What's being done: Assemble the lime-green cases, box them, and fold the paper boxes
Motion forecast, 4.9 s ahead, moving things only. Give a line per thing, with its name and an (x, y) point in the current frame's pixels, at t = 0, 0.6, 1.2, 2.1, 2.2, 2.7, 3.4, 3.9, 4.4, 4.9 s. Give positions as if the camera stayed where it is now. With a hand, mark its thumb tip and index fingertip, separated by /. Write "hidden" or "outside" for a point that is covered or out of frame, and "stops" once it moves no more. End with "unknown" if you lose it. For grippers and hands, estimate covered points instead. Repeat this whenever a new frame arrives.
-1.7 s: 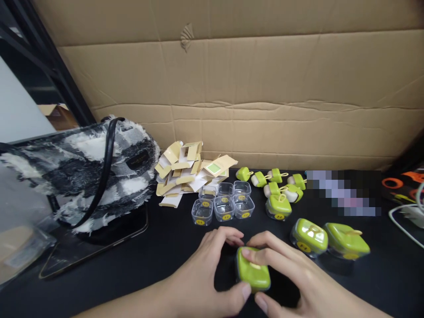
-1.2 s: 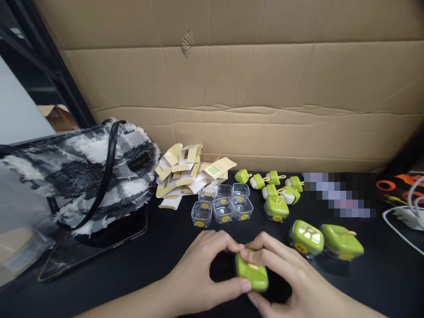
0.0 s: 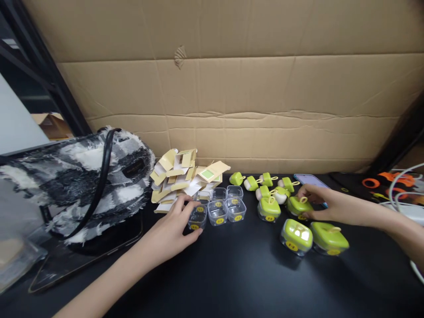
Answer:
clear case base with smiley sticker: (197, 217) (214, 244) (235, 257) (239, 267) (239, 268) (242, 275) (234, 276) stops
lime-green lid with loop and white insert: (280, 194) (281, 193) (284, 184) (259, 241) (257, 239) (252, 245) (247, 262) (248, 259) (249, 260) (245, 263)
left hand: (198, 226)/(201, 208) (213, 262)/(222, 237) (232, 281)/(239, 242) (233, 299)/(239, 256) (232, 300)/(241, 255) (235, 303)/(237, 258) (237, 305)/(237, 259) (234, 301)/(236, 255) (240, 306)/(239, 257) (243, 305)/(238, 257)
right hand: (301, 211)/(300, 204) (275, 192)/(281, 190) (281, 188)/(285, 180) (259, 236)/(262, 234) (257, 238)/(261, 233) (257, 268)/(256, 242) (255, 294)/(245, 268) (257, 289)/(250, 267) (256, 290)/(251, 268) (254, 288)/(248, 275)

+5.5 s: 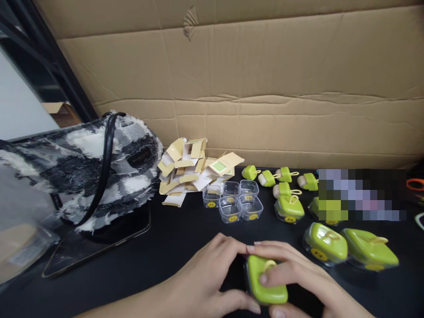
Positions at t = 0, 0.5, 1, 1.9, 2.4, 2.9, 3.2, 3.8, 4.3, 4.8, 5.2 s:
clear case base with smiley sticker: (251, 287) (253, 290) (258, 283) (262, 233) stops
lime-green lid with loop and white insert: (266, 279) (265, 278) (263, 269) (263, 220) stops
clear case base with smiley sticker: (230, 210) (230, 210) (230, 210) (231, 262) (266, 296) (263, 266) (265, 274) (269, 287) (260, 288) (254, 292) (254, 295)
lime-green lid with loop and white insert: (308, 182) (308, 182) (308, 182) (308, 182) (309, 182) (306, 181) (322, 172) (298, 261) (286, 282) (274, 288) (273, 288)
left hand: outside/(256, 262) outside/(253, 257) (256, 314)/(263, 255) (225, 281)/(225, 263) outside/(275, 307) (267, 301)/(264, 248) (269, 316)/(267, 254) outside/(267, 269) outside/(265, 267) outside/(265, 268) outside/(266, 268)
right hand: (271, 308)/(265, 294) (271, 299)/(259, 289) (275, 285)/(259, 279) (314, 174)/(318, 176) (307, 183)/(310, 182) (301, 180)/(302, 182) (315, 166)/(317, 171) (298, 270)/(293, 233) (288, 300)/(281, 264) (280, 310)/(265, 283) (275, 311)/(262, 278)

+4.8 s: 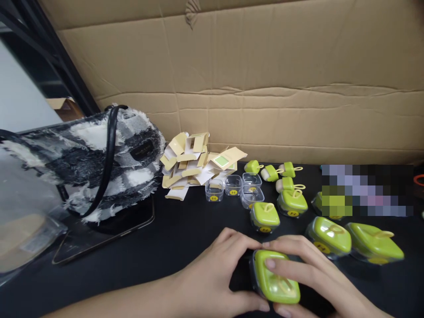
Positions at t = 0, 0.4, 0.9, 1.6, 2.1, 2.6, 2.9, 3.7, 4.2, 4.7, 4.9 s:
clear case base with smiley sticker: (256, 281) (256, 284) (258, 283) (289, 258) (294, 231) (298, 232) stops
lime-green lid with loop and white insert: (276, 276) (274, 277) (271, 273) (294, 245) (298, 219) stops
clear case base with smiley sticker: (214, 192) (214, 192) (214, 192) (214, 192) (236, 234) (253, 254) (252, 255) (262, 267) (256, 272) (251, 277) (251, 277)
lime-green lid with loop and white insert: (285, 185) (285, 185) (285, 185) (285, 185) (285, 185) (284, 183) (284, 185) (301, 213) (283, 265) (272, 272) (268, 273)
left hand: outside/(267, 259) (269, 313)/(267, 259) outside/(267, 262) (210, 200)/(210, 201) (231, 249)/(234, 250) (248, 283)/(249, 232) (250, 296)/(249, 229) (257, 301)/(257, 254) (257, 309)/(258, 248) (262, 306)/(261, 250) (263, 308)/(262, 251)
right hand: (281, 298)/(266, 272) (276, 299)/(264, 267) (272, 299)/(261, 266) (301, 257)/(286, 251) (302, 229)/(291, 220) (288, 177)/(297, 182) (286, 183)/(295, 189) (300, 224)/(297, 193) (281, 278)/(280, 241) (271, 296)/(262, 254) (270, 299)/(258, 262)

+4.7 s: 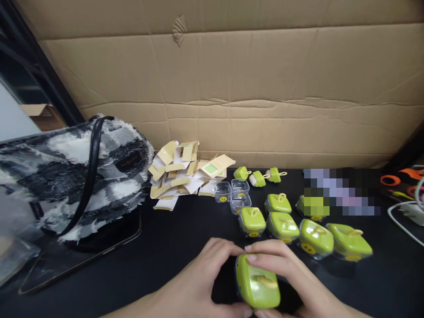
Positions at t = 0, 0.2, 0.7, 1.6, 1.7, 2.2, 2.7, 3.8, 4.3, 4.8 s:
clear case base with smiley sticker: (240, 287) (239, 288) (240, 289) (240, 287) (240, 288) (240, 288) (242, 290) (288, 197) stops
lime-green lid with loop and white insert: (258, 281) (255, 281) (257, 283) (257, 281) (258, 282) (256, 279) (254, 279) (287, 188) stops
left hand: (250, 317)/(249, 258) outside/(250, 260) outside/(250, 266) outside/(251, 261) outside/(251, 262) outside/(252, 260) outside/(253, 264) (242, 314)/(250, 260) unknown
right hand: (258, 305)/(247, 263) (257, 309)/(244, 271) (261, 309)/(246, 274) (261, 306)/(247, 273) (261, 306)/(246, 272) (258, 300)/(241, 270) (258, 302)/(241, 274) (282, 188)/(283, 187) (274, 168)/(270, 165) (269, 172)/(266, 168)

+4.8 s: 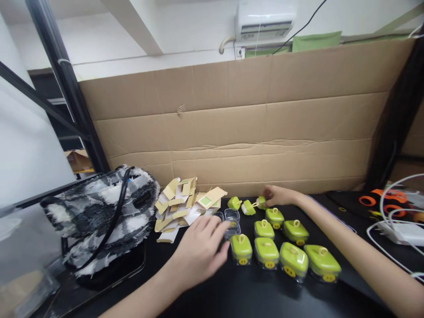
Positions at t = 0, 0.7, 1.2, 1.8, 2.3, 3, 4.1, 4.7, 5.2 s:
clear case base with smiley sticker: (218, 220) (216, 253) (238, 289) (242, 300) (239, 303) (236, 307) stops
lime-green lid with loop and white insert: (262, 202) (266, 189) (258, 216) (239, 280) (236, 280) (235, 282) (239, 287) (242, 291) (244, 294)
left hand: (222, 247)/(228, 230) (211, 266)/(215, 263) outside/(235, 269) outside/(242, 283) outside/(241, 277) outside/(242, 284) outside/(239, 275) outside/(243, 286) outside/(244, 283)
right hand: (260, 201)/(258, 198) (261, 186)/(260, 182) unknown

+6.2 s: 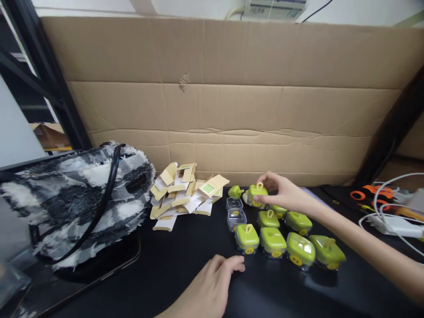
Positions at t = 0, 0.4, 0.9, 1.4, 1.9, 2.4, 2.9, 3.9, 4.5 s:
clear case base with smiley sticker: (256, 202) (250, 204) (253, 212) stops
lime-green lid with loop and white insert: (258, 192) (250, 195) (253, 204) stops
clear case base with smiley sticker: (237, 220) (237, 220) (237, 219) (222, 243) (230, 273) (248, 304) (254, 301) (241, 297) (240, 296)
lime-green lid with loop and white insert: (246, 196) (247, 195) (248, 194) (249, 194) (249, 193) (264, 176) (267, 258) (258, 289) (255, 287)
left hand: outside/(244, 268) (217, 239)/(222, 226) (229, 234)/(235, 223) (218, 260)/(220, 238) (227, 304)/(234, 262) outside/(253, 292) outside/(250, 291) outside/(250, 279) outside/(250, 278)
right hand: (253, 196)/(257, 188) (247, 195)/(245, 189) (248, 204)/(246, 199) (253, 190)/(254, 188) (251, 196)/(251, 194) (256, 181)/(257, 175) (262, 280)/(255, 241) outside/(250, 270) (263, 315)/(246, 271)

